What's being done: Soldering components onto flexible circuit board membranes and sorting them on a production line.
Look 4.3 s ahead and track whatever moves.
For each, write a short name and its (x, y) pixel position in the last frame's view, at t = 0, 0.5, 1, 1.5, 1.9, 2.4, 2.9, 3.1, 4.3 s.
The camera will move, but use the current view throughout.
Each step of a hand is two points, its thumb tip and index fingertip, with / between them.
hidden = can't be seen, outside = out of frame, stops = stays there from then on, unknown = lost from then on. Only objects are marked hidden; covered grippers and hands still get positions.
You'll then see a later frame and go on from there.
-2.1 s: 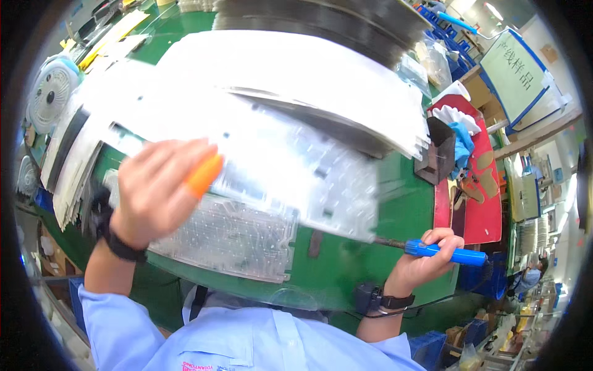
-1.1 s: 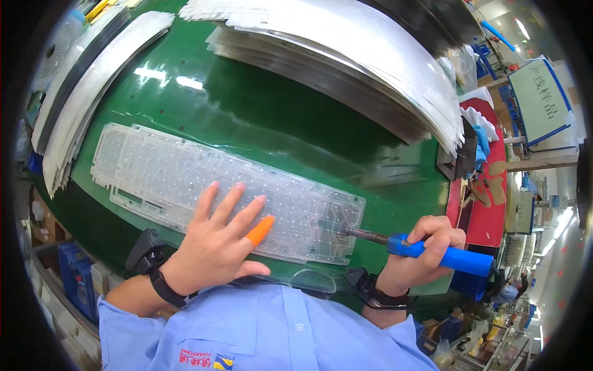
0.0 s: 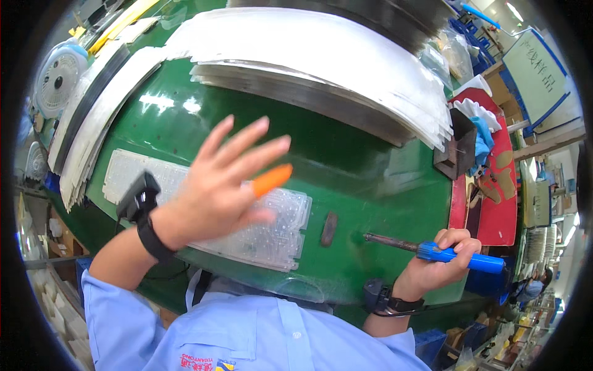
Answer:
blue-handled soldering iron: (437, 252) (436, 248) (440, 249) (403, 248) (399, 246) (437, 249) (438, 253) (437, 252) (423, 252)
translucent circuit membrane: hidden (305, 51) (224, 210) (225, 211) (225, 211) (230, 208) (205, 206) (207, 205) hidden
left hand: (273, 222)/(280, 174) (282, 65)/(284, 45) (210, 239)/(209, 223) unknown
right hand: (476, 244)/(458, 251) (472, 240)/(454, 248) (477, 241)/(459, 247) (437, 232)/(427, 238) (419, 228)/(414, 233) (476, 238)/(458, 250) (477, 244)/(458, 253) (475, 244)/(456, 252) (465, 242)/(448, 247)

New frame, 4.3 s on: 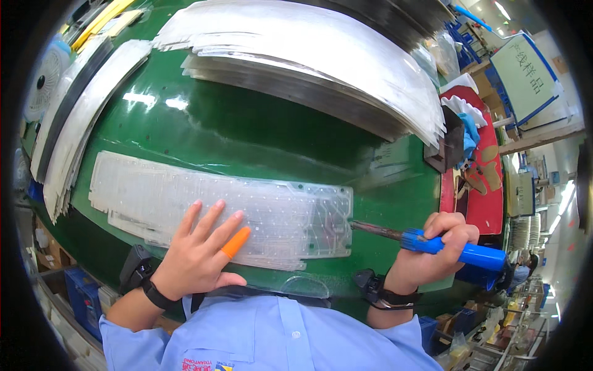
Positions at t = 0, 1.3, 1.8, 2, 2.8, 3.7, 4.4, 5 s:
blue-handled soldering iron: (426, 243) (433, 239) (433, 240) (431, 236) (431, 234) (409, 243) (434, 236) (432, 241)
translucent circuit membrane: (230, 213) (226, 210) (201, 213) (201, 213) (201, 213) hidden hidden hidden
translucent circuit membrane: hidden hidden hidden (312, 46) (297, 44) (222, 215) (222, 212) (204, 211)
left hand: (250, 285)/(234, 233) (317, 262)/(319, 231) (309, 160)/(317, 98) (288, 65)/(293, 26) (273, 57)/(269, 45) (262, 288)/(245, 238) (317, 270)/(325, 233) (280, 266)/(285, 221)
right hand: (466, 233)/(448, 238) (469, 229)/(452, 238) (467, 231)/(450, 238) (464, 228)/(448, 233) (465, 225)/(448, 230) (443, 228)/(431, 232) (475, 223)/(456, 232) (469, 231)/(453, 239)

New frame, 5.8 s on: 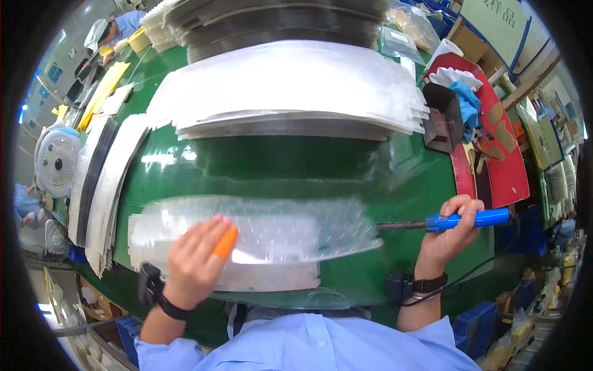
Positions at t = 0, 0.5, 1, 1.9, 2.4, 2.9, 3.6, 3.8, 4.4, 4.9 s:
blue-handled soldering iron: (444, 222) (404, 245) (401, 238) (444, 230) (439, 223) (447, 223) (403, 243) (393, 239) (437, 226) (441, 228)
translucent circuit membrane: (255, 230) (240, 248) (239, 248) (229, 251) (236, 260) (236, 260) hidden hidden hidden hidden
translucent circuit membrane: hidden hidden hidden hidden (290, 77) (266, 177) (245, 245) (245, 245) (246, 246) (224, 251)
left hand: (225, 247)/(228, 234) (264, 298)/(246, 261) (286, 291)/(275, 256) (276, 291)/(263, 245) (250, 111)/(242, 79) (215, 209)/(218, 196) (257, 292)/(240, 255) (257, 291)/(241, 254) (328, 278)/(331, 247) (290, 291)/(287, 256)
right hand: (474, 200)/(462, 214) (424, 226)/(422, 230) (422, 216)/(421, 224) (477, 210)/(464, 222) (469, 201)/(457, 210) (476, 203)/(463, 212) (419, 221)/(418, 226) (397, 216)/(402, 221) (471, 201)/(460, 216) (473, 206)/(461, 220)

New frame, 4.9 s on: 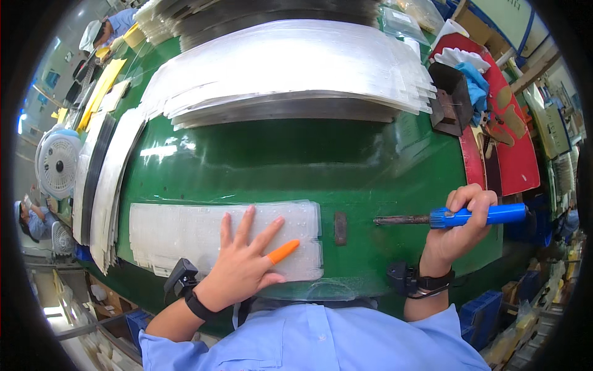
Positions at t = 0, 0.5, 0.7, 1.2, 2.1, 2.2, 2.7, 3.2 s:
blue-handled soldering iron: (450, 217) (448, 212) (449, 212) (451, 212) (398, 237) (425, 227) (452, 221) (456, 221)
translucent circuit membrane: hidden (278, 60) (284, 63) (250, 242) (246, 240) (247, 239) (238, 238) (223, 242)
left hand: (292, 282)/(290, 245) (229, 100)/(222, 70) (211, 102)/(211, 91) (221, 262)/(212, 247) (295, 288)/(291, 246) (318, 283)/(320, 241) (313, 283)/(314, 239) (230, 273)/(216, 215)
right hand: (485, 195)/(471, 208) (482, 189)/(470, 202) (481, 189)/(469, 201) (490, 193)/(476, 203) (414, 211)/(418, 217) (451, 199)/(446, 211) (486, 200)/(472, 212) (488, 202)/(474, 211)

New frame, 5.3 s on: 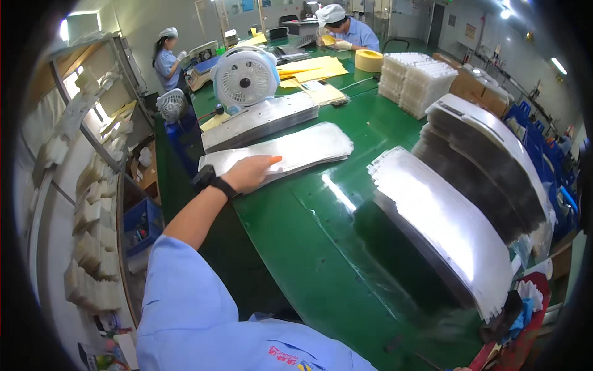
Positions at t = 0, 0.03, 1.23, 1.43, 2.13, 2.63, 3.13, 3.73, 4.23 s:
blue-handled soldering iron: (449, 369) (446, 369) outside outside outside outside (436, 362) (446, 370) outside
translucent circuit membrane: hidden hidden (453, 230) (451, 230) (446, 233) (344, 296) (339, 295) (342, 294) (328, 283)
left hand: (263, 174)/(278, 161) (262, 176)/(277, 163) (428, 254)/(449, 227) (437, 245)/(439, 239) (433, 252)/(443, 239) (327, 320)/(329, 304) (338, 348)/(345, 326) (369, 360)/(390, 344) (359, 337)/(376, 325)
right hand: outside outside outside outside outside outside (459, 357)/(451, 362) (473, 370)/outside outside

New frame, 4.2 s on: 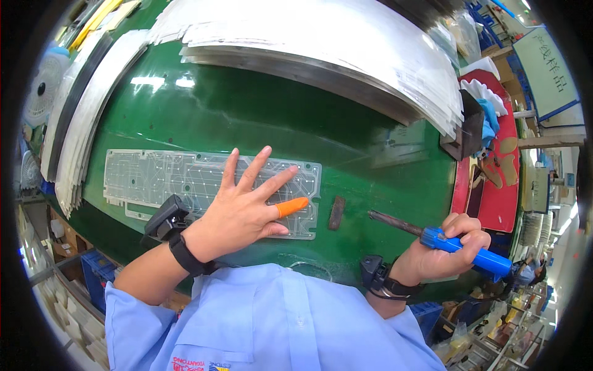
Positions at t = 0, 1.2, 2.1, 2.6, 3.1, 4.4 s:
blue-handled soldering iron: (440, 240) (446, 250) (427, 230) (441, 239) stops
translucent circuit membrane: hidden (236, 196) (234, 196) (217, 191) (217, 169) (202, 186)
left hand: (287, 235)/(298, 204) (225, 245)/(210, 228) (319, 252)/(323, 213) (295, 253)/(303, 216) (297, 203)/(298, 158) (286, 244)/(299, 218)
right hand: (486, 239)/(463, 240) (490, 249)/(469, 249) (467, 219)/(451, 223) (479, 233)/(461, 239) (478, 240)/(460, 244) (481, 235)/(462, 241)

